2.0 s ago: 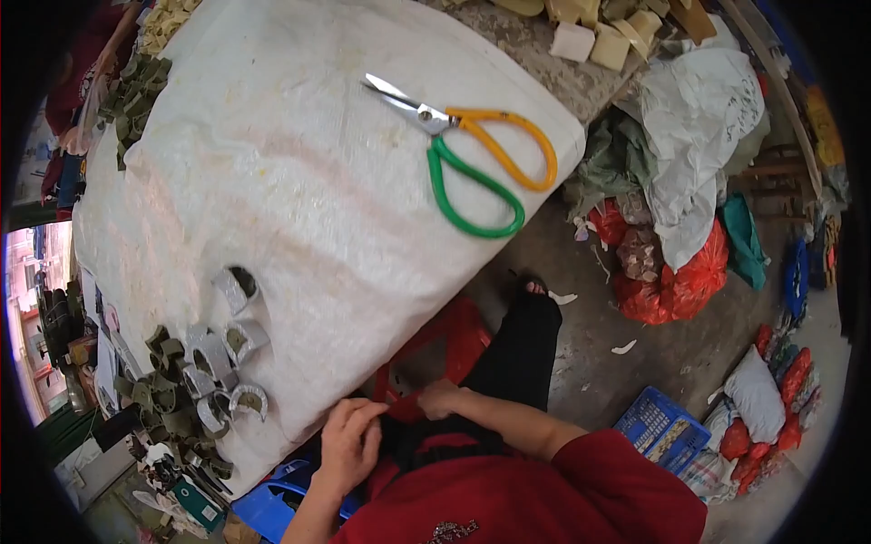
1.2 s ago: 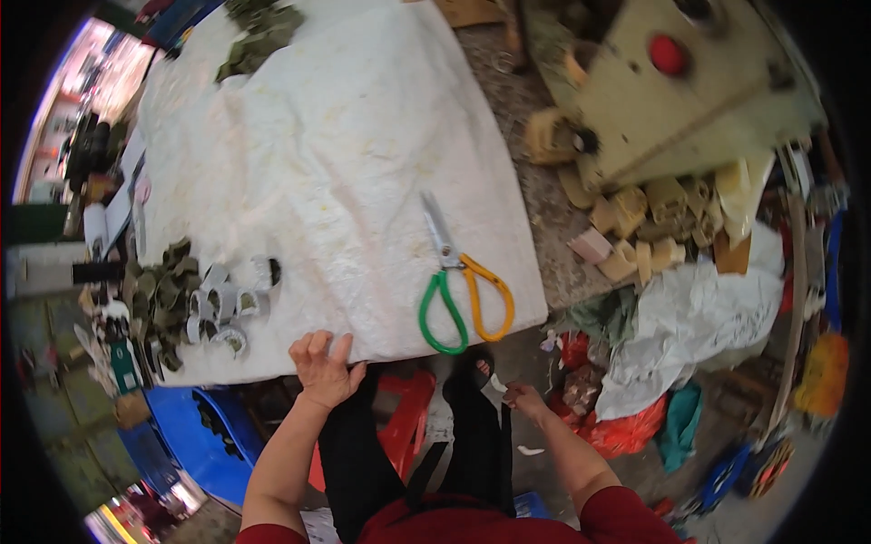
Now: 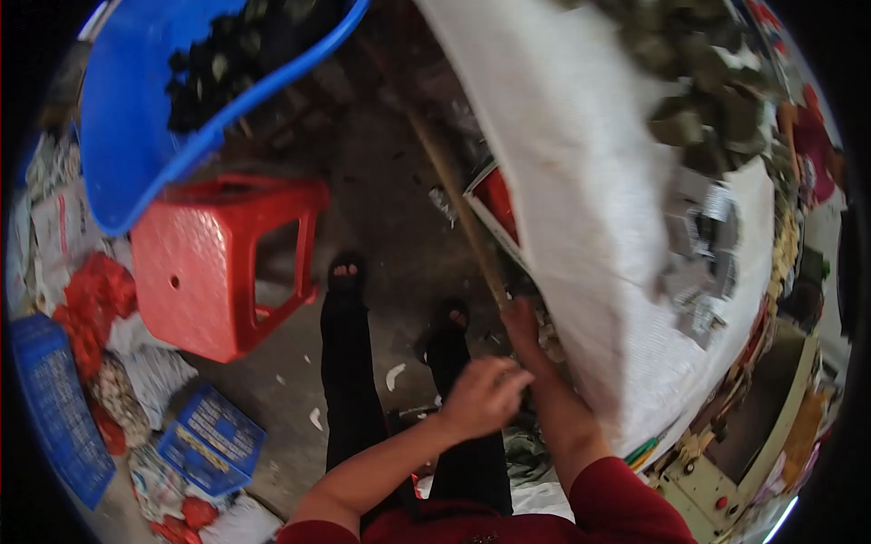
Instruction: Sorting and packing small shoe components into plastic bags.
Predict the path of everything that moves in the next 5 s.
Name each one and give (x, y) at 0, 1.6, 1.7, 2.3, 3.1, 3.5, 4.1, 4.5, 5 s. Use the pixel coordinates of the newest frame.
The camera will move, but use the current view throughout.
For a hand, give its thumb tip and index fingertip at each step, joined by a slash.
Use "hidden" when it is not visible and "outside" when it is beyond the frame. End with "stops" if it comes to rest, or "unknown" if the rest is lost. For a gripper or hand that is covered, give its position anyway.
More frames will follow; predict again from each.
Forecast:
small white smiley plastic bag: hidden (540, 199) (540, 199) (533, 195) (445, 337) (427, 313) (410, 339) (396, 374) (486, 419)
left hand: (512, 392)/(527, 374) (405, 362)/(408, 347) (406, 360)/(408, 345) (404, 355)/(406, 342) (387, 328)/(391, 271) (367, 292)/(373, 285) (303, 334)/(303, 301) (301, 348)/(279, 312) (527, 439)/(511, 440)
right hand: (499, 313)/(516, 295) (527, 283)/(527, 281) (527, 283)/(528, 281) (527, 210)/(540, 199) (451, 319)/(464, 307) (481, 307)/(493, 280) (491, 328)/(501, 315) (453, 477)/(465, 477) (563, 504)/(596, 512)

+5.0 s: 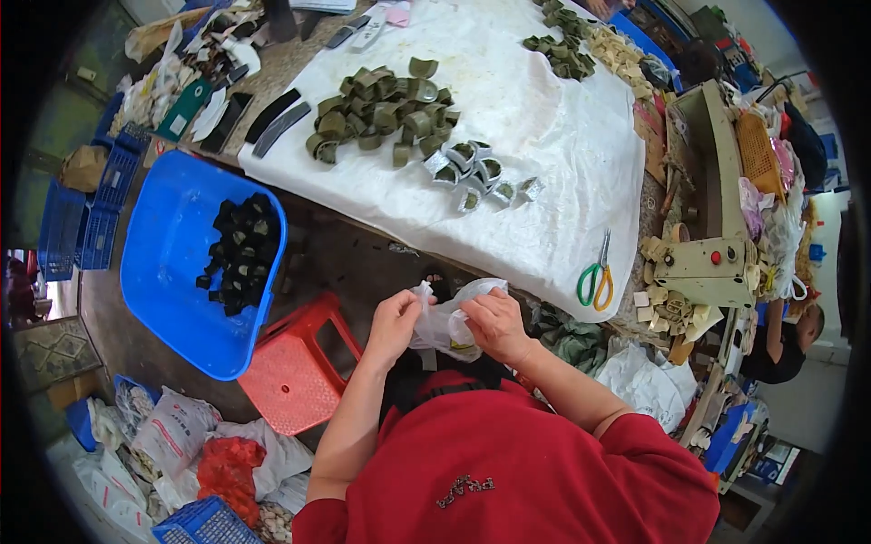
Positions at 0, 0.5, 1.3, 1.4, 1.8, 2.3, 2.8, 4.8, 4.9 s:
small white smiley plastic bag: (452, 324) (481, 279) (473, 265) (467, 264) (446, 272) (465, 259) (417, 273) (424, 261) (424, 261)
bunch of curled silver shoe pieces: (509, 193) (509, 193) (509, 193) (509, 193) (495, 184) (540, 172) (452, 212) hidden hidden
bunch of curled silver shoe pieces: (460, 163) (460, 163) (460, 163) (460, 163) (460, 163) (460, 163) (460, 163) (421, 290) (425, 283)
left hand: (421, 303)/(423, 309) (454, 258)/(449, 232) (452, 276)/(460, 281) (439, 276)/(450, 280) (411, 277)/(420, 276) (448, 234)/(455, 217) (370, 271)/(400, 246) (417, 272)/(364, 233) (413, 273)/(361, 234)
right hand: (465, 320)/(464, 309) (577, 253)/(569, 236) (506, 204)/(508, 169) (495, 204)/(496, 175) (489, 215)/(475, 190) (537, 176)/(528, 161) (474, 225)/(454, 192) (446, 307)/(404, 279) (451, 300)/(411, 268)

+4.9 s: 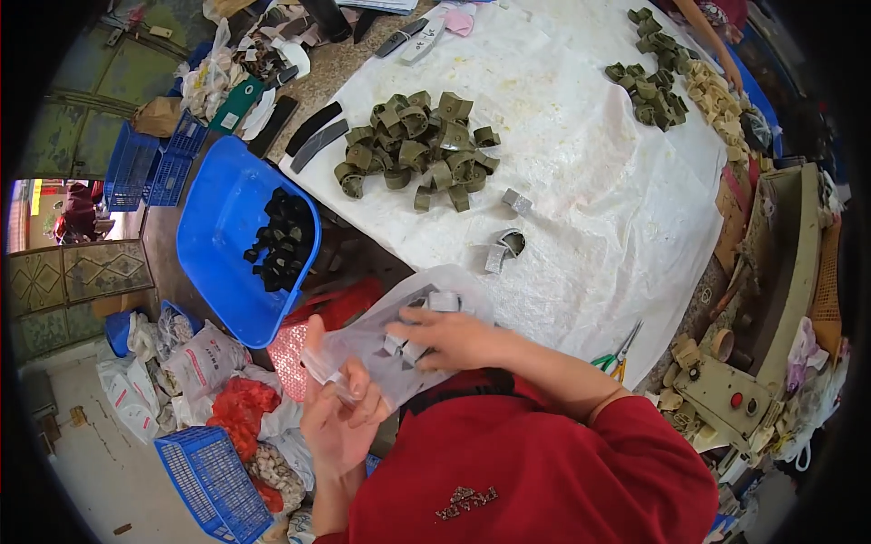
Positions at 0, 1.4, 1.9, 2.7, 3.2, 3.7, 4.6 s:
small white smiley plastic bag: (397, 337) (458, 293) (472, 278) (492, 263) (485, 259) (497, 267) (509, 273)
pair of curled silver shoe pieces: (516, 203) (474, 265) hidden hidden hidden hidden hidden
single curled silver shoe piece: (512, 243) (512, 243) (524, 199) hidden hidden hidden hidden
left hand: (336, 385)/(321, 323) (420, 306)/(421, 238) (426, 307)/(429, 256) (442, 295)/(449, 275) (471, 255)/(478, 243) (494, 254)/(504, 256) (506, 267)/(512, 260)
right hand: (425, 368)/(394, 331) (458, 285)/(461, 250) (506, 213)/(520, 184) (499, 279)/(504, 253) (503, 275)/(508, 252) (525, 257)/(520, 237) (514, 227)/(507, 235)

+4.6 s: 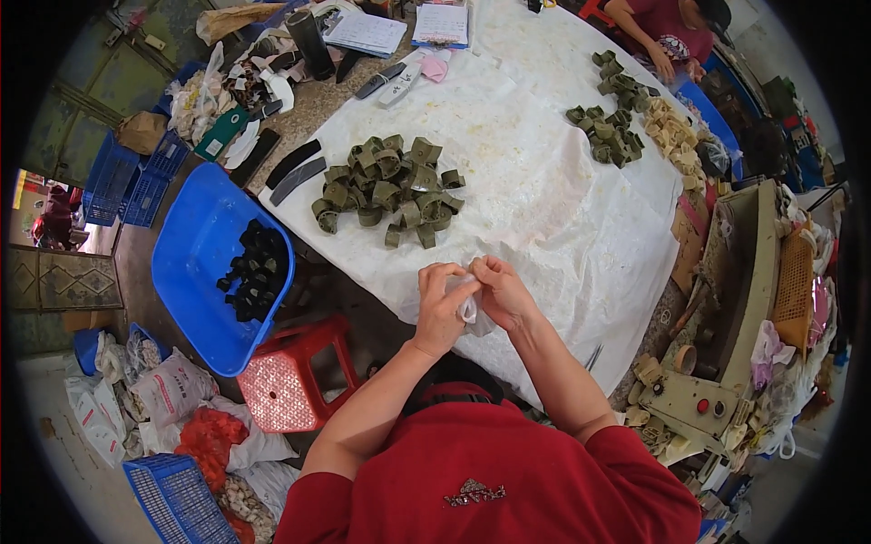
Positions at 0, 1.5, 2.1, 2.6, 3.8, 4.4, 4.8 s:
small white smiley plastic bag: (471, 302) (465, 300) (468, 304) (465, 320) (464, 319) (460, 310) (450, 307)
left hand: (468, 297)/(474, 290) (458, 279)/(462, 276) (457, 288)/(465, 278) (456, 290)/(463, 277) (457, 298)/(454, 295) (440, 315)/(442, 310) (432, 310)/(433, 323)
right hand: (475, 260)/(469, 268) (501, 261)/(498, 262) (465, 290)/(462, 276) (471, 288)/(464, 288) (473, 295)/(467, 292) (487, 296)/(485, 292) (464, 317)/(460, 312)

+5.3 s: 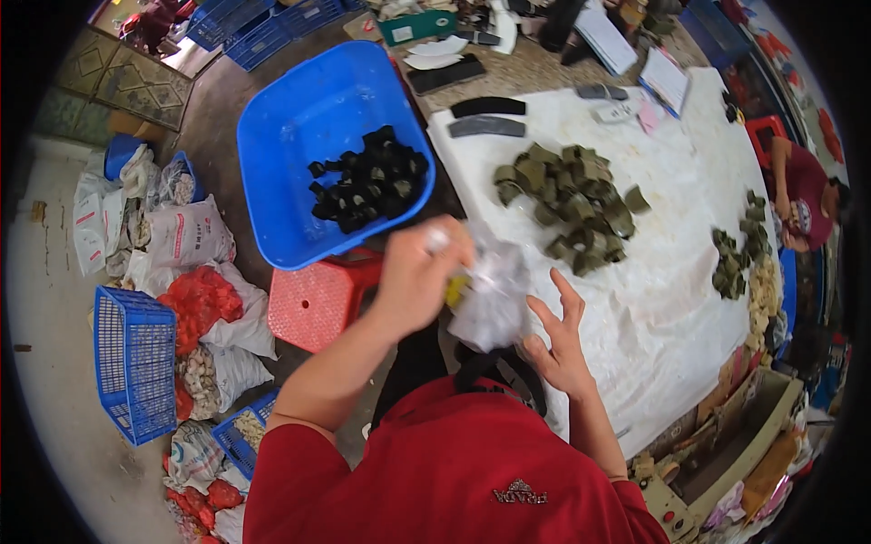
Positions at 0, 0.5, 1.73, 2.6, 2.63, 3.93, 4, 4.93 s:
small white smiley plastic bag: (490, 294) (309, 117) hidden hidden hidden hidden hidden hidden
red plastic bag: hidden hidden (518, 305) (542, 307) (543, 306) (491, 315) (478, 318) (437, 329)
left hand: (459, 242)/(463, 263) (292, 101)/(296, 108) (361, 354)/(366, 351) (431, 381)/(433, 373) (432, 381)/(434, 374) (468, 325)/(454, 303) (464, 318)/(451, 295) (450, 354)/(454, 345)
right hand: (523, 337)/(525, 305) (472, 335)/(478, 320) (490, 348)/(492, 343) (547, 336)/(558, 328) (551, 330)/(561, 324) (514, 335)/(512, 332) (502, 340)/(500, 336) (454, 363)/(460, 339)

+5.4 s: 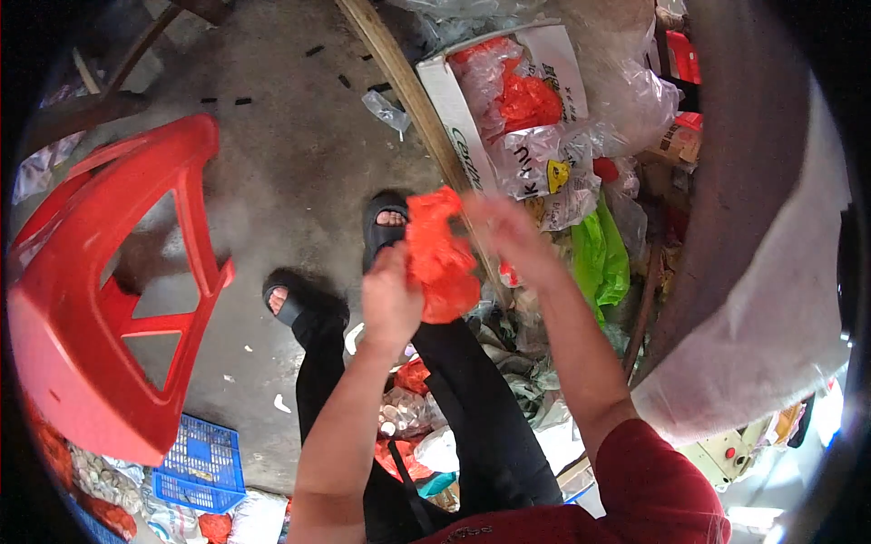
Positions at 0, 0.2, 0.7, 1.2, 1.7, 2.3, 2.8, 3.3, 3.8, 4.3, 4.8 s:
red plastic bag: (438, 258) (455, 171) (503, 145) (500, 128) (500, 128) hidden hidden hidden hidden hidden hidden
clear THANK YOU plastic bag: (544, 171) (565, 171) (553, 229) (590, 230) (445, 318) hidden hidden hidden hidden hidden hidden
left hand: (406, 278)/(411, 242) (429, 199)/(427, 162) (503, 168)/(506, 151) (500, 190)/(506, 163) (382, 420)/(367, 396) unknown
right hand: (473, 234)/(471, 201) (537, 175)/(534, 146) (515, 282)/(523, 263) (568, 294)/(578, 270) (566, 319)/(565, 272) unknown

